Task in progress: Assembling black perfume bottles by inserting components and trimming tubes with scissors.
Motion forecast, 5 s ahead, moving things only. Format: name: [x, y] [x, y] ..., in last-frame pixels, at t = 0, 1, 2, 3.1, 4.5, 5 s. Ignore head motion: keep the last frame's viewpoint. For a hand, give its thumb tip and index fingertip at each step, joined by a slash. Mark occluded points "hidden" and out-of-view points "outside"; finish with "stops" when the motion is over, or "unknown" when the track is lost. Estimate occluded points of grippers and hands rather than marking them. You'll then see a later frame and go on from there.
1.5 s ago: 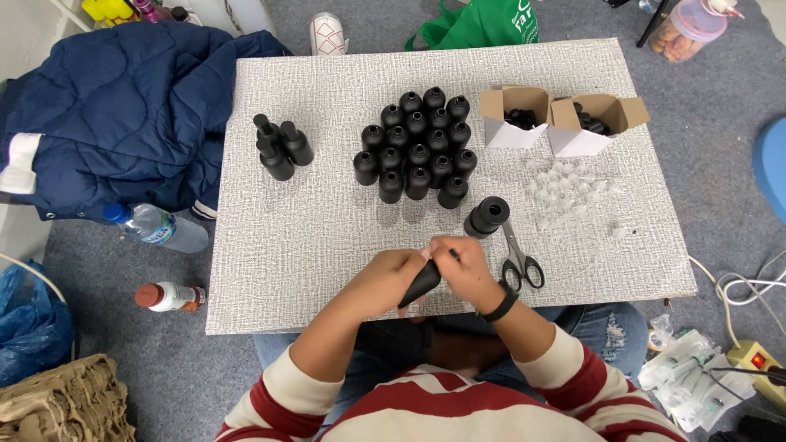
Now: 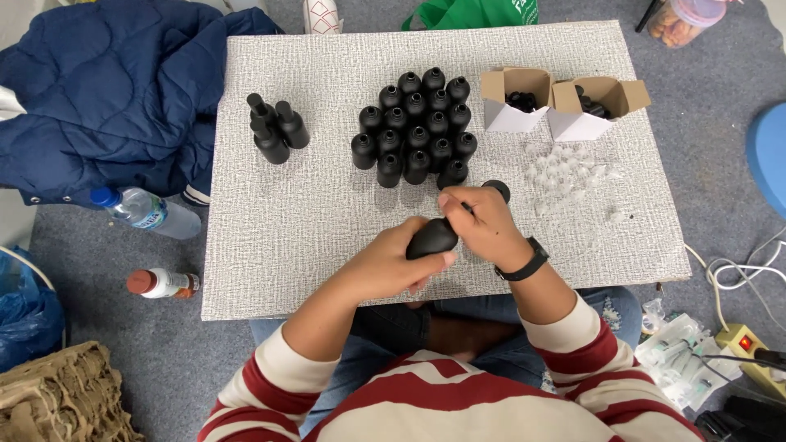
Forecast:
capped black perfume bottle: [434, 237] [294, 155] stops
left hand: [446, 258]/[438, 243] [317, 156]/[284, 147] [312, 156]/[279, 150] [404, 206]/[379, 176] stops
right hand: [447, 194]/[451, 223] [535, 307]/[474, 329] [465, 343]/[475, 341] [618, 222]/[624, 208] [534, 170]/[526, 164] [626, 169]/[626, 151]

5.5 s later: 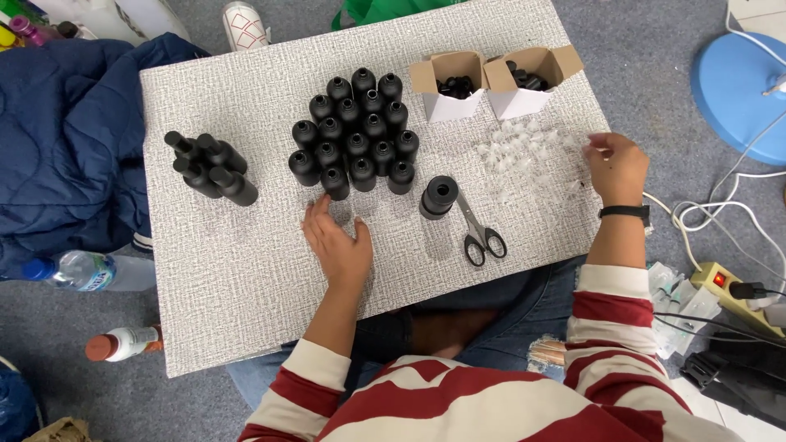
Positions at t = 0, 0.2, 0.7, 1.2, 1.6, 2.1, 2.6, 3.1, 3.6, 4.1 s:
clear spray pump with dip tube: [587, 147] [570, 149] [595, 170] [633, 175] [612, 150] [425, 250] [389, 302] [383, 303] [427, 289] [372, 269]
left hand: [358, 221]/[329, 197] [359, 222]/[330, 198] [355, 223]/[328, 200] [352, 224]/[331, 203] [351, 224]/[332, 205] [343, 231]/[344, 206] [355, 240]/[347, 227] [339, 236]/[345, 224] [347, 239]/[357, 231] [355, 235]/[364, 231]
right hand: [589, 153]/[593, 142] [572, 154]/[572, 138] [597, 177]/[604, 164] [634, 189]/[645, 176] [609, 161]/[621, 149] [415, 265]/[427, 244] [392, 310]/[396, 294] [393, 317]/[387, 296] [401, 282]/[398, 248] [373, 271]/[373, 269]

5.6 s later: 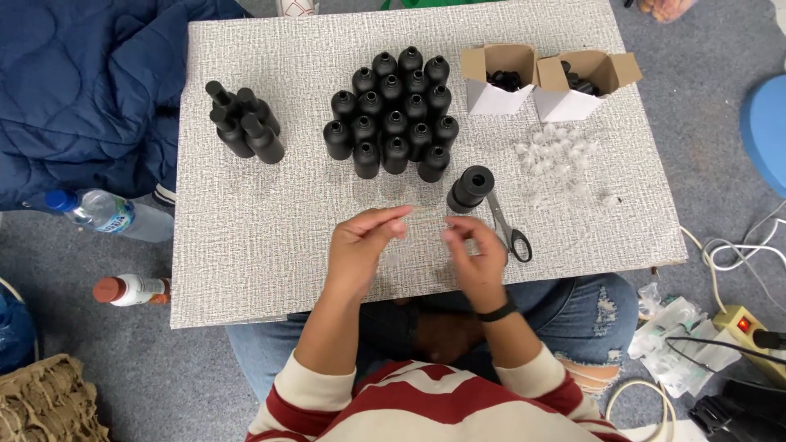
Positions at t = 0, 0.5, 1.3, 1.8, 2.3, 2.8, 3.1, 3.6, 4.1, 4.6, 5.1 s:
clear spray pump with dip tube: [445, 230] [381, 286] [373, 272] [408, 221] [425, 237] [406, 257] [403, 254] [381, 305] [414, 262] hidden hidden
black-handled scissors: [506, 228] [507, 229] [552, 223] [541, 151] [504, 197] [486, 203] [496, 189] [512, 201] [454, 223] [457, 217] [467, 221]
left hand: [402, 221]/[404, 207] [376, 212]/[378, 204] [371, 201]/[382, 190] [414, 176]/[424, 163] [414, 208]/[425, 200] [429, 219]/[437, 212] [412, 218]/[416, 204] [394, 199]/[405, 196] [396, 201]/[401, 188] [389, 198]/[388, 189] [392, 198]/[389, 189]
right hand: [444, 230]/[444, 221] [510, 254]/[527, 246] [557, 226]/[552, 225] [507, 188]/[499, 179] [464, 230]/[454, 213] [452, 226]/[441, 215] [459, 217]/[458, 211] [465, 229]/[467, 222] [435, 251]/[438, 234] [426, 245]/[426, 208] [433, 257]/[427, 208]

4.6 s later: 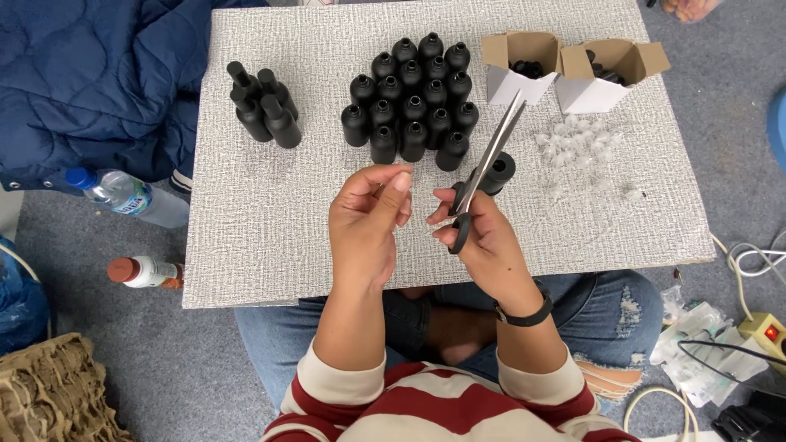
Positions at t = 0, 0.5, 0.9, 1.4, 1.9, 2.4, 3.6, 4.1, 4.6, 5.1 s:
black-handled scissors: [479, 178] [493, 176] [490, 176] [434, 207] [429, 207] [433, 205] stops
left hand: [404, 180]/[404, 171] [408, 179]/[405, 170] [408, 183]/[407, 173] [406, 179]/[404, 172] [412, 178]/[410, 175] [421, 182]/[417, 175] [426, 189]/[419, 181] [427, 190]/[423, 187] stops
right hand: [440, 229]/[440, 194] [447, 239]/[442, 193] [461, 247]/[447, 204] [418, 257]/[433, 239] [414, 256]/[435, 241] [417, 253]/[435, 238] [414, 254]/[433, 238] [414, 256]/[431, 240] stops

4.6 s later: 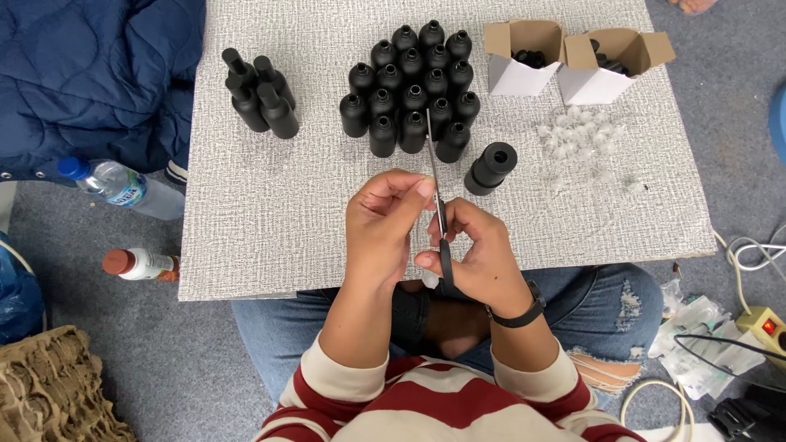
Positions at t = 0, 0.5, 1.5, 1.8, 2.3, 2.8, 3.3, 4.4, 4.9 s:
clear spray pump with dip tube: [430, 279] [436, 280] [438, 274] [431, 278] [432, 278] [476, 280] [494, 276] [501, 276] [457, 306]
black-handled scissors: [440, 204] [439, 203] [440, 202] [442, 203] [466, 206] [524, 220] [541, 218] [556, 214] [538, 213]
left hand: [431, 186]/[427, 182] [432, 188]/[428, 180] [431, 187]/[426, 178] [433, 189]/[428, 180] [455, 193]/[450, 184] [520, 197]/[516, 188] [539, 194]/[536, 186] [535, 186]/[531, 178] [495, 204]/[500, 192]
right hand: [412, 259]/[432, 236] [413, 259]/[435, 234] [419, 246]/[447, 242] [421, 246]/[450, 245] [445, 251]/[476, 248] [496, 243]/[515, 260] [513, 232]/[524, 258] [527, 233]/[532, 258] [535, 237]/[537, 243]

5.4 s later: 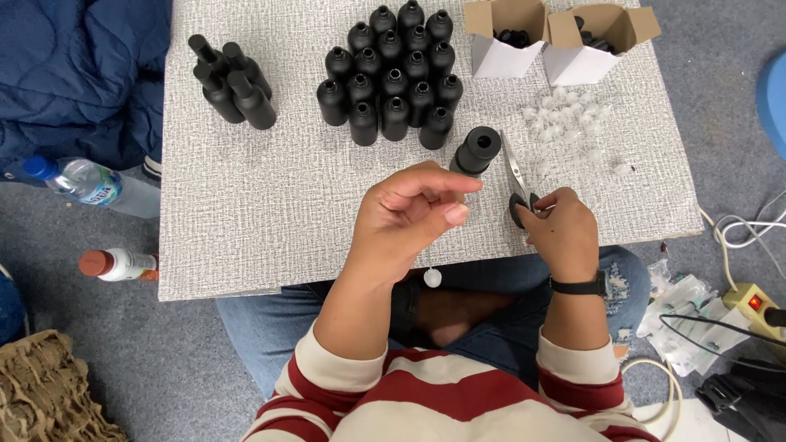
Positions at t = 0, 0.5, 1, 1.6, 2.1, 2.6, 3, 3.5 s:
clear spray pump with dip tube: [432, 276] [418, 232] [416, 264] [402, 245] [368, 226] [423, 208] [435, 214] [444, 218]
uncapped black perfume bottle: [436, 128] [436, 128] [436, 128] [436, 128] [436, 128] [436, 128] [439, 138] [441, 147]
left hand: [464, 211]/[471, 184] [409, 181]/[417, 161] [387, 177]/[389, 162] [321, 173]/[323, 168] [266, 169]/[284, 157] [366, 163]/[365, 146] [439, 162]/[435, 118] [445, 168]/[440, 131]
right hand: [522, 212]/[540, 213] [475, 221]/[462, 209] [416, 262]/[413, 252] [402, 248]/[401, 242] [370, 219]/[368, 212] [432, 206]/[428, 197] [439, 220]/[438, 209] [446, 222]/[444, 210]

